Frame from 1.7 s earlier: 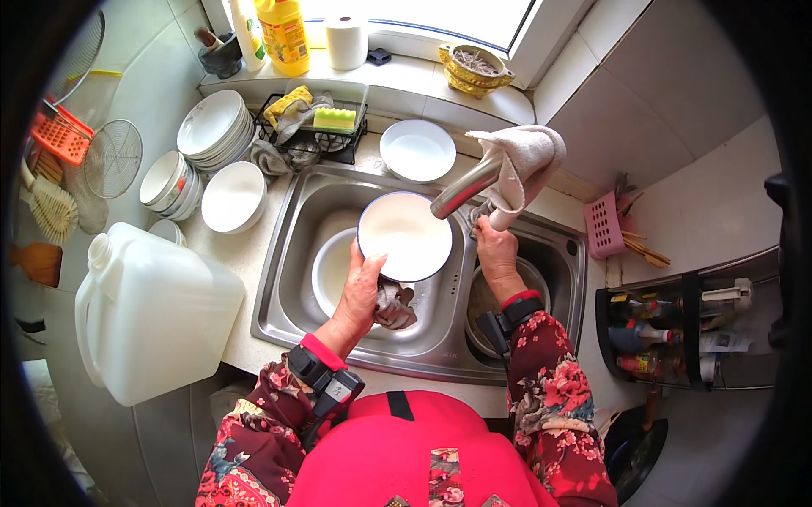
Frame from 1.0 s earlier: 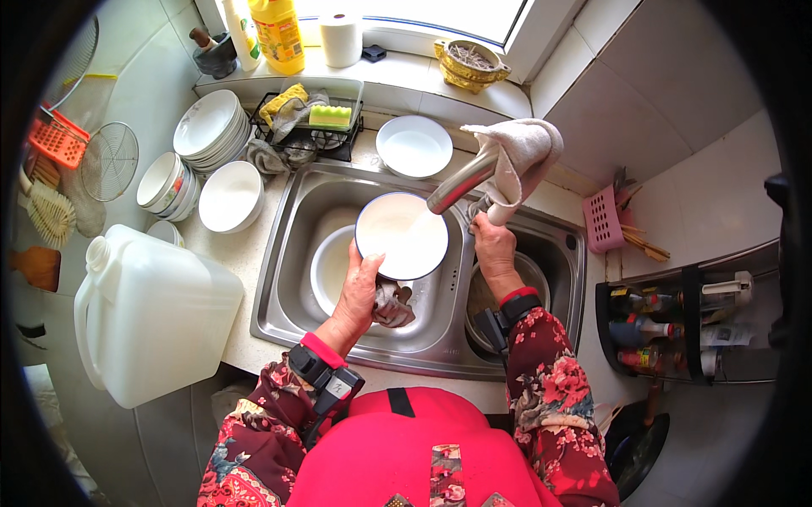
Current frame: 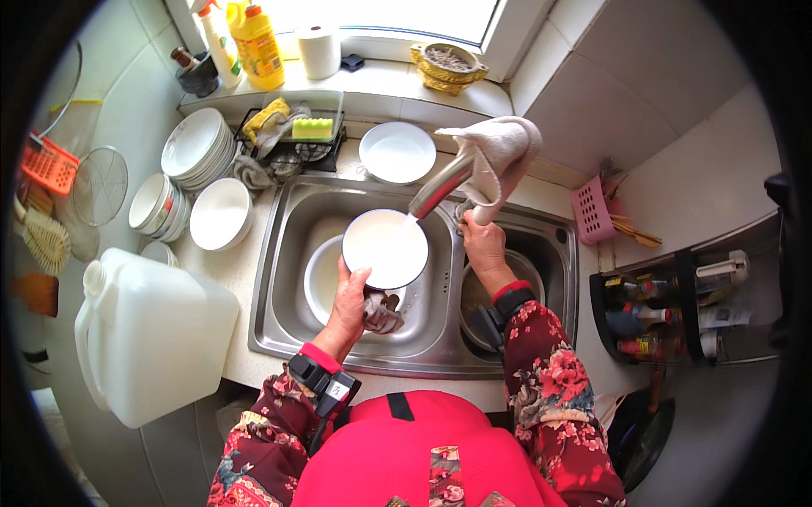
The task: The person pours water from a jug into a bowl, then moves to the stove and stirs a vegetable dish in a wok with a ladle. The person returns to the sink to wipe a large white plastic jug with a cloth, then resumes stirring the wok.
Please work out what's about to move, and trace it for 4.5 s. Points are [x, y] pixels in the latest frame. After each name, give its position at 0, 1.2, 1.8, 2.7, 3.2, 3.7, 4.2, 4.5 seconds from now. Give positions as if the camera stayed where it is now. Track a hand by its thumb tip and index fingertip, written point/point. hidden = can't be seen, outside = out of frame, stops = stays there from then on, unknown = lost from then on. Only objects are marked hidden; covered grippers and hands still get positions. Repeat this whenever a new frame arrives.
white bowl with dark rim: [384, 248] [538, 402] [609, 450] [653, 398] [633, 439] [633, 431] [557, 387] [543, 365]
gray dishcloth: [382, 313] [461, 409] [456, 404] [451, 366] [466, 369] [486, 390] [488, 401] [478, 381]
left hand: [364, 267]/[360, 247] [499, 369]/[499, 358] [493, 387]/[494, 381] [480, 339]/[478, 336] [494, 344]/[493, 343] [520, 372]/[516, 371] [528, 377]/[523, 371] [507, 361]/[510, 357]
right hand: [458, 224]/[464, 220] [530, 410]/[519, 394] [599, 470]/[601, 455] [655, 415]/[659, 417] [638, 452]/[649, 453] [619, 449]/[617, 435] [545, 391]/[551, 374] [540, 392]/[548, 371]

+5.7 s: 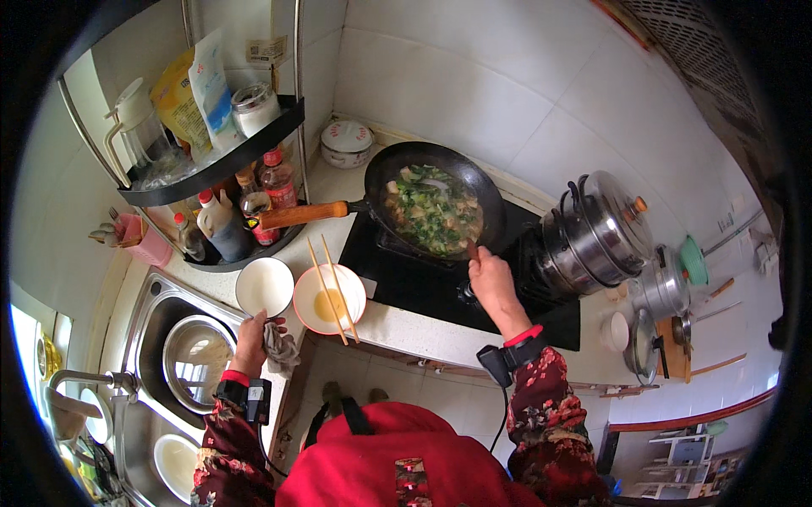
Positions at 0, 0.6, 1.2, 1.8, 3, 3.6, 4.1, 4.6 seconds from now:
gray dishcloth: [280, 345] [281, 391] [288, 429] [288, 438] [295, 434] stops
metal ladle with wooden handle: [459, 226] [463, 246] [473, 231] [459, 215] [456, 233] [469, 225] [465, 225] [460, 201]
left hand: [261, 308]/[273, 312] [264, 350]/[272, 350] [274, 389]/[282, 387] [272, 398]/[283, 397] [281, 395]/[291, 395] stops
right hand: [473, 262]/[479, 257] [483, 295]/[490, 278] [489, 262]/[495, 257] [477, 241]/[483, 239] [484, 277]/[488, 268] [491, 272]/[496, 262] [493, 264]/[496, 251] [482, 243]/[486, 232]

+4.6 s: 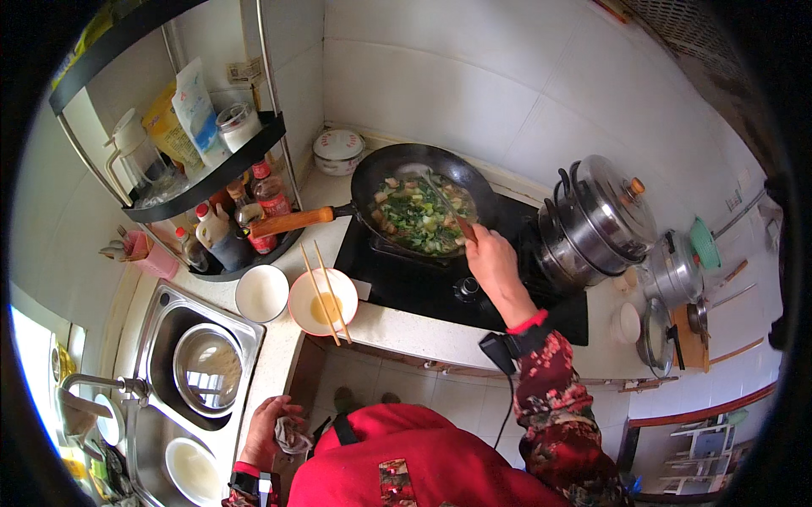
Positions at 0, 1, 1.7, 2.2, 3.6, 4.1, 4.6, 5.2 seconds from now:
metal ladle with wooden handle: [443, 202] [442, 211] [469, 242] [487, 238] [479, 243] [459, 249] [460, 241] [493, 233]
left hand: [280, 399]/[288, 398] [282, 395]/[289, 395] [287, 388]/[293, 388] [292, 387]/[298, 387] [290, 392]/[296, 392] stops
right hand: [468, 242]/[473, 231] [463, 244]/[468, 236] [497, 283]/[501, 266] [507, 281]/[512, 266] [518, 281]/[517, 271] [514, 294]/[505, 291] [501, 286]/[499, 274] [528, 282]/[532, 259]

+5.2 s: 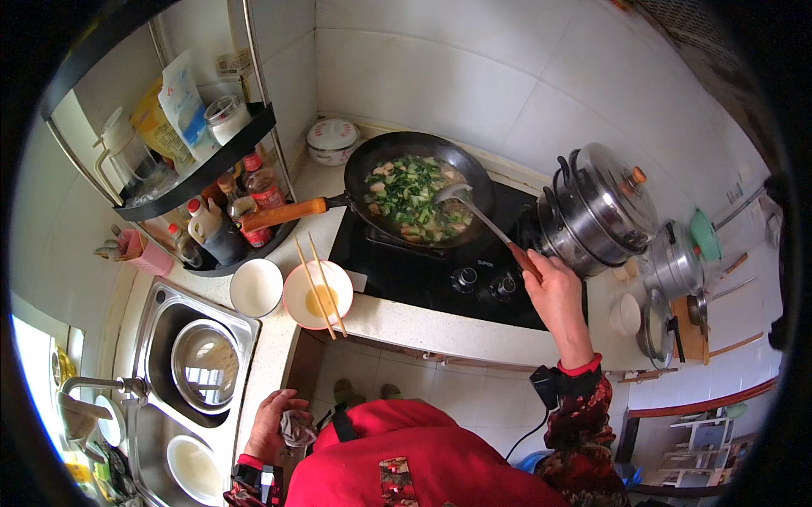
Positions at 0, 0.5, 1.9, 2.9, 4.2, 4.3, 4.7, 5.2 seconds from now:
metal ladle with wooden handle: [488, 224] [491, 239] [444, 218] [469, 190] [438, 176] [423, 178] [435, 209] [443, 221]
right hand: [524, 275]/[528, 252] [534, 284]/[534, 261] [475, 260]/[479, 247] [486, 229]/[481, 233] [452, 207]/[455, 208] [443, 210]/[447, 207] [479, 246]/[476, 226] [485, 260]/[487, 240]

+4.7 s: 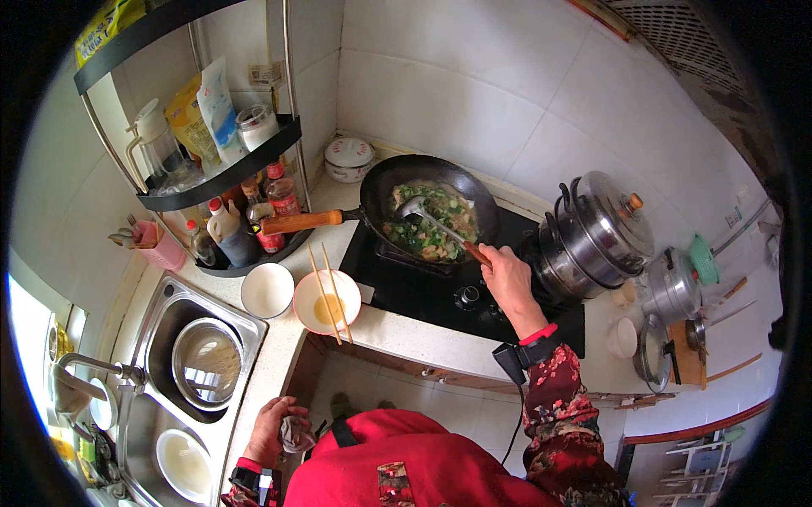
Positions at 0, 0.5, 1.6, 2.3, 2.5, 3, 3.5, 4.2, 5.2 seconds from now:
gray dishcloth: [297, 433] [299, 438] [315, 443] [306, 463] [288, 463] [239, 495] [191, 487] [59, 391] [240, 485]
metal ladle with wooden handle: [444, 229] [450, 241] [472, 272] [472, 272] [472, 272] [472, 272] [472, 272] hidden hidden
left hand: [288, 401]/[293, 401] [290, 404]/[295, 404] [290, 406]/[302, 398] [284, 440]/[277, 420] [265, 437]/[272, 432] [194, 484]/[203, 475] outside/[219, 506] outside outside
right hand: [483, 266]/[481, 247] [488, 279]/[491, 261] [437, 333]/[430, 312] [287, 450]/[294, 445] [285, 462]/[291, 456] [233, 488]/[245, 491] [158, 464]/[169, 472] [38, 349]/[37, 358] [269, 495]/[242, 492]

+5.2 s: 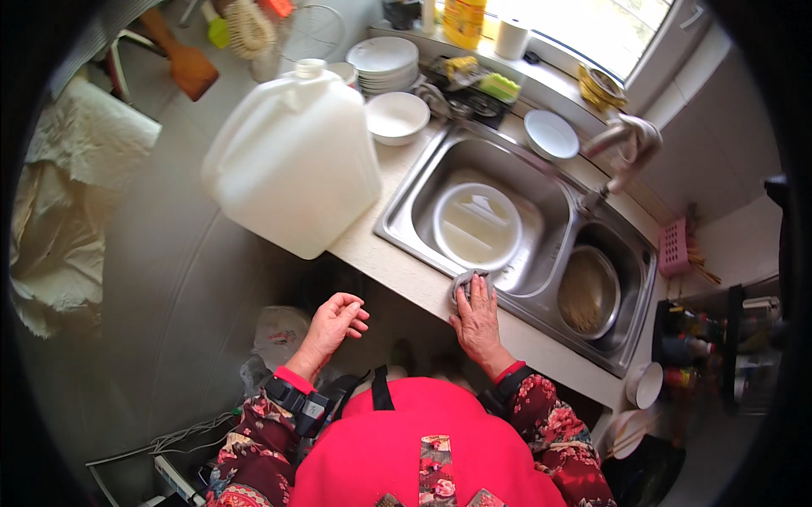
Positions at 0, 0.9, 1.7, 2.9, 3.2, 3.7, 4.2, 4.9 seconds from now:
gray dishcloth: [467, 286] [350, 97] [373, 131] [334, 80] [356, 80] [347, 106] [369, 139] [369, 172]
left hand: [357, 302]/[361, 303] [245, 134]/[229, 121] [243, 135]/[232, 123] [267, 112]/[229, 131] [264, 101]/[234, 120] [247, 112]/[224, 126] stops
right hand: [451, 317]/[458, 287] [347, 97]/[356, 69] [370, 109]/[365, 102] [315, 52]/[316, 62] [356, 59]/[347, 55] [340, 76]/[337, 82] [369, 116]/[361, 123] [370, 154]/[366, 149]

